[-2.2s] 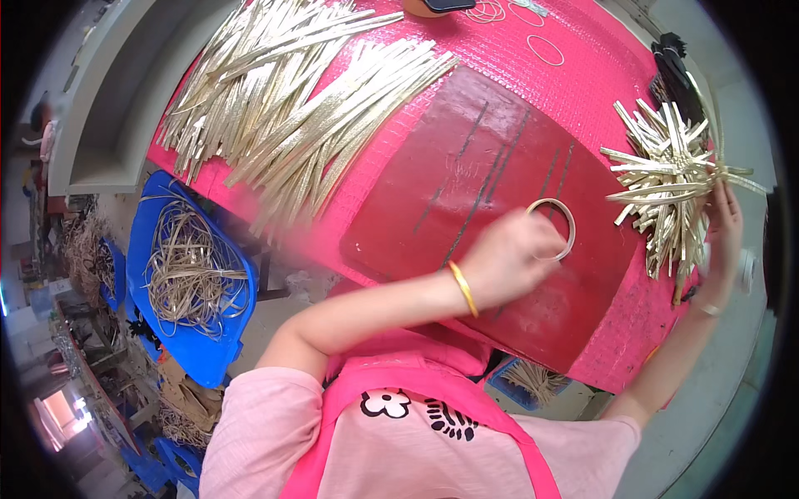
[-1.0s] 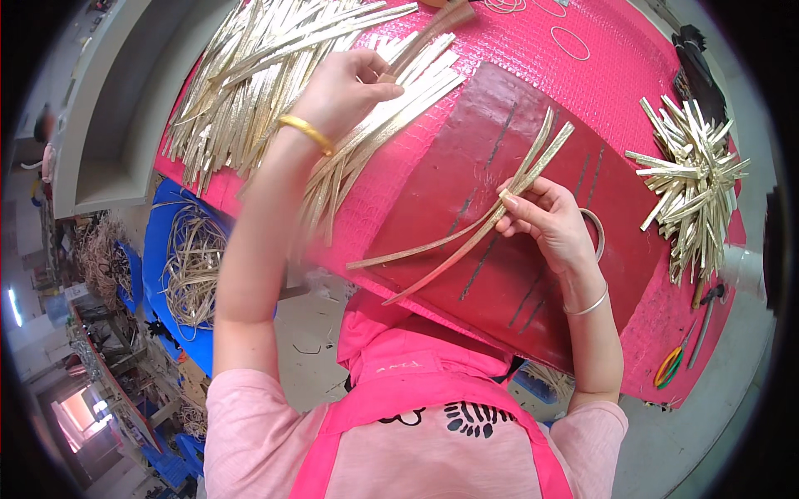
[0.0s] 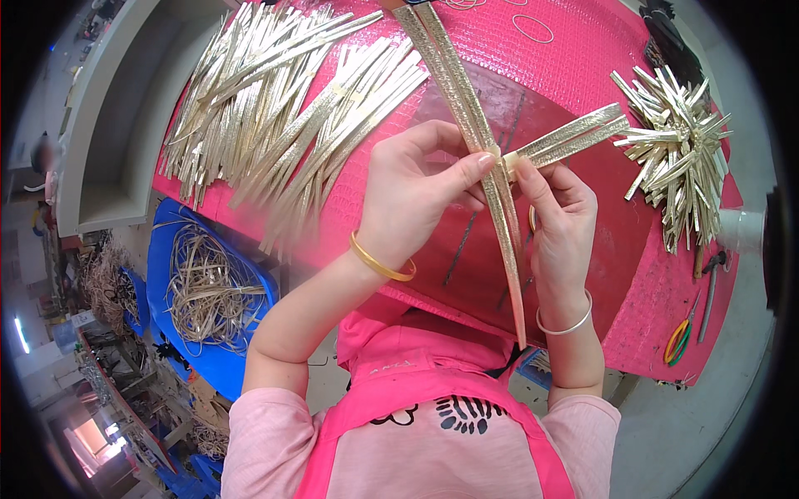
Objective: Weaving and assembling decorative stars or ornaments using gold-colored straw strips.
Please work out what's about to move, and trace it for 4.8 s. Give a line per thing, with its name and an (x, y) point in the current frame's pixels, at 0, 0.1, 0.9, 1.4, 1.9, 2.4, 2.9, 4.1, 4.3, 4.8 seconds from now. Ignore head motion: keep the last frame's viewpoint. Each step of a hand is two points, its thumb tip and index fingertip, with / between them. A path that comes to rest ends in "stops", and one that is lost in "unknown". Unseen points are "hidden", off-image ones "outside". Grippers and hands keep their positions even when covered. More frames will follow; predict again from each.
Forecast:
taped bunch of gold strips: (512, 163) (512, 164) (499, 152) (484, 139) (494, 125) (498, 147) (484, 151) (500, 125) (498, 131) (509, 162)
taped bunch of gold strips: (491, 157) (492, 157) (480, 148) (467, 141) (476, 118) hidden hidden hidden hidden hidden
left hand: (492, 156)/(485, 152) (493, 158)/(486, 154) (476, 173)/(480, 156) (463, 154)/(453, 154) (479, 123)/(476, 139) (463, 161)/(463, 147) (450, 163)/(453, 156) (476, 130)/(475, 143) (485, 149)/(479, 142) (497, 190)/(497, 189)
right hand: (526, 169)/(514, 164) (520, 177)/(512, 170) (507, 166)/(496, 158) (480, 162)/(484, 149) (496, 148)/(498, 145) (492, 168)/(486, 162) (489, 171)/(489, 154) (486, 159)/(492, 137) (510, 162)/(500, 150) (532, 140)/(505, 155)

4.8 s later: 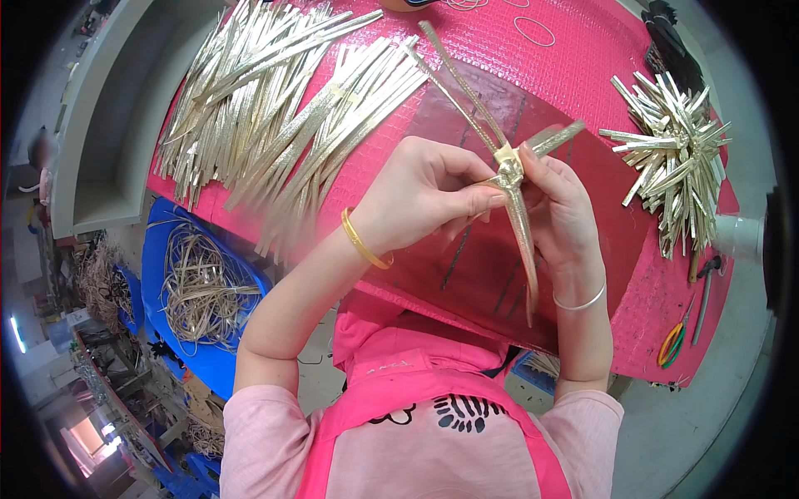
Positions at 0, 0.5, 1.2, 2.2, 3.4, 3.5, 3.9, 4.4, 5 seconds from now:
taped bunch of gold strips: (511, 170) (506, 162) (496, 157) (481, 155) (505, 164) (502, 175) (501, 168) (484, 171) (485, 155)
left hand: (499, 198)/(498, 197) (478, 174)/(474, 164) (473, 171)/(465, 171) (458, 195)/(461, 188) (492, 196)/(488, 199) (491, 206)/(491, 204) (467, 188)/(468, 177) (448, 192)/(455, 192) (459, 192)/(457, 181)
right hand: (534, 148)/(506, 162) (497, 184)/(491, 164) (501, 179)/(499, 164) (484, 189)/(479, 176) (516, 152)/(504, 164) (521, 141)/(496, 166) (495, 195)/(489, 196) (483, 191)/(477, 184) (481, 191)/(480, 184)

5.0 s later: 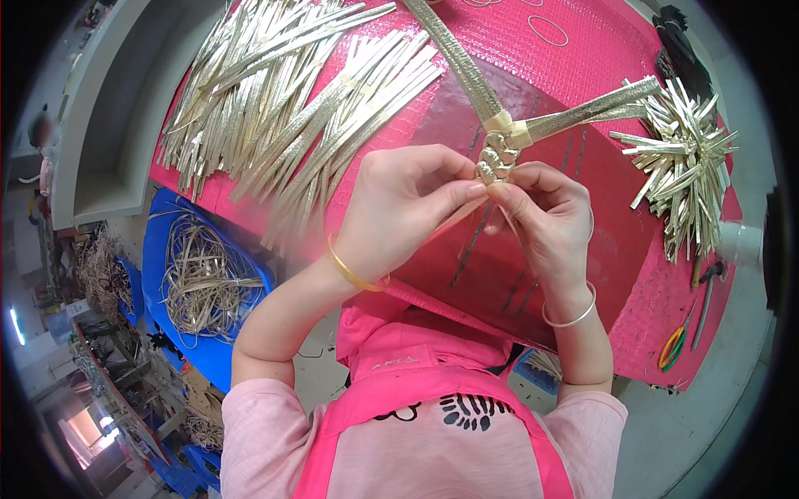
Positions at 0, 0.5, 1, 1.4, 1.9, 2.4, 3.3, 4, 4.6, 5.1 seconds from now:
roll of masking tape: (591, 225) (591, 225) (591, 225) (591, 225) (591, 225) (576, 204) (602, 230) (557, 235) (545, 251) (539, 235)
taped bunch of gold strips: (502, 151) (500, 127) (500, 145) (495, 152) (501, 167) (487, 180) (502, 190) (502, 171) (519, 186) (530, 207)
left hand: (475, 188)/(472, 177) (486, 147)/(486, 148) (490, 183)/(482, 183) (483, 183)/(487, 186) (493, 197)/(492, 199) (476, 212)/(476, 215) (487, 228)/(493, 222) (484, 207)/(495, 195) (491, 213)/(489, 173) (486, 209)/(485, 183)
right hand: (497, 188)/(495, 181) (504, 176)/(502, 158) (513, 178)/(504, 165) (511, 179)/(501, 170) (511, 142)/(493, 154) (546, 213)/(560, 217) (537, 209)/(537, 212) (505, 200)/(506, 210) (507, 224)/(504, 211) (497, 223)/(507, 199)

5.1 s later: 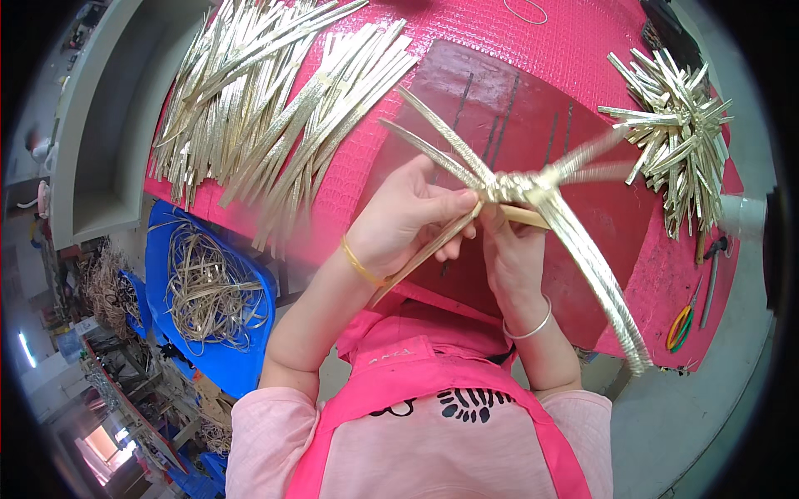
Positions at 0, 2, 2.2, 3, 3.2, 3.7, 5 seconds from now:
roll of masking tape: (521, 217) (518, 126) (517, 145) (528, 236) (530, 250) (518, 249) (561, 202)
taped bunch of gold strips: (513, 190) (474, 183) (470, 174) (486, 181) (497, 182) (467, 186) (467, 135)
left hand: (466, 194)/(467, 169) (452, 198)/(461, 192) (441, 191)/(459, 190) (455, 200)/(466, 191) (448, 185)/(460, 181) (449, 203)/(458, 185) (448, 177)/(459, 161)
right hand: (479, 207)/(489, 183) (451, 168)/(466, 158) (469, 149)/(483, 142) (469, 207)/(475, 220) (481, 220)/(486, 209) (478, 216)/(481, 205) (524, 231)/(520, 208)

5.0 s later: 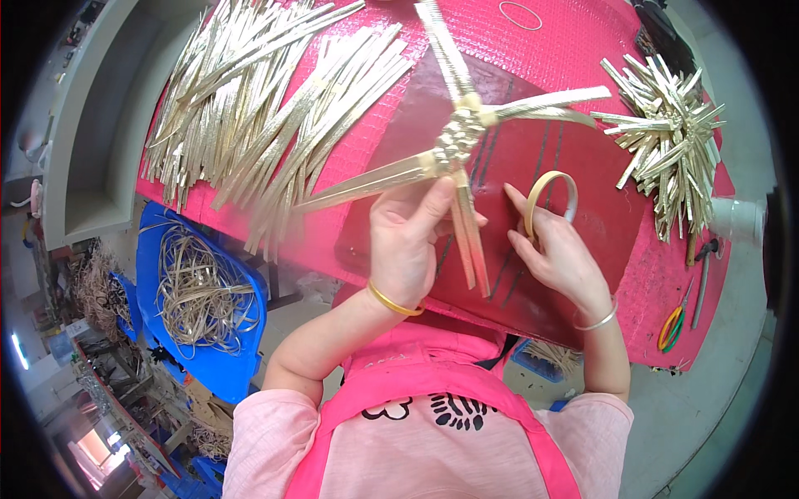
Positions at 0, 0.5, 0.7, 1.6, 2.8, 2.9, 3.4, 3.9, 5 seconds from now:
taped bunch of gold strips: (458, 138) (700, 139) (675, 134) hidden hidden hidden hidden hidden hidden
taped bunch of gold strips: hidden hidden (332, 102) (430, 101) (466, 166) (470, 163) (462, 152) (448, 135) (468, 154)
taped bunch of gold strips: hidden hidden hidden (318, 129) (443, 167) (455, 162) (443, 150) (431, 134) hidden
left hand: (439, 181)/(450, 165) (424, 119)/(421, 108) (343, 107)/(335, 97) (319, 126)/(328, 116) (439, 179)/(433, 156) (427, 162)/(427, 143) (443, 167)/(445, 150) (428, 155)/(407, 153) (447, 179)/(447, 161)
right hand: (514, 234)/(510, 210) (724, 160)/(717, 152) (688, 155)/(682, 141) (439, 123)/(446, 106) (470, 176)/(471, 156) (476, 171)/(472, 152) (469, 163)/(465, 144) (451, 160)/(443, 139) (474, 166)/(472, 153)

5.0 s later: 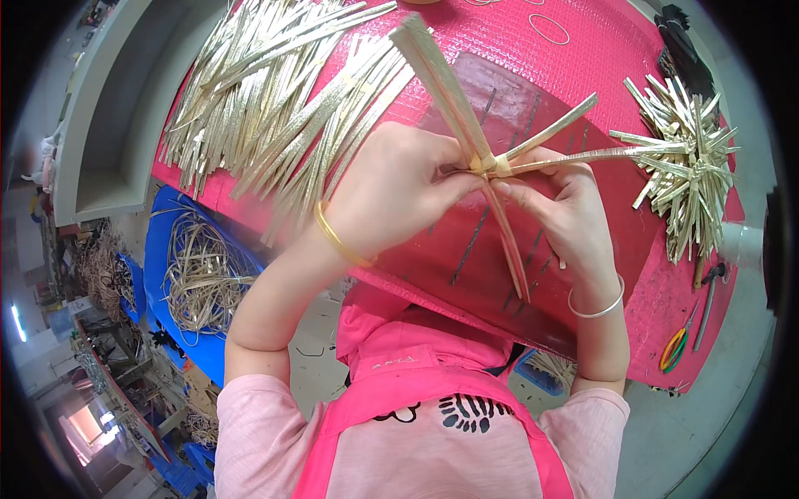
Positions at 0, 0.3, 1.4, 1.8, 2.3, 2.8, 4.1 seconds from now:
taped bunch of gold strips: (497, 166) (498, 163) (484, 157) (501, 140) (500, 162) (486, 161) (481, 145)
left hand: (475, 189)/(475, 171) (471, 173)/(468, 159) (464, 175)/(453, 162) (486, 157)/(483, 153) (475, 174)/(471, 169) (469, 170)/(473, 175) (483, 172)/(485, 171)
right hand: (502, 179)/(500, 165) (492, 183)/(483, 161) (481, 182)/(491, 174) (502, 177)/(504, 161) (498, 174)/(497, 172) (491, 173)/(483, 166) (501, 159)/(490, 152)

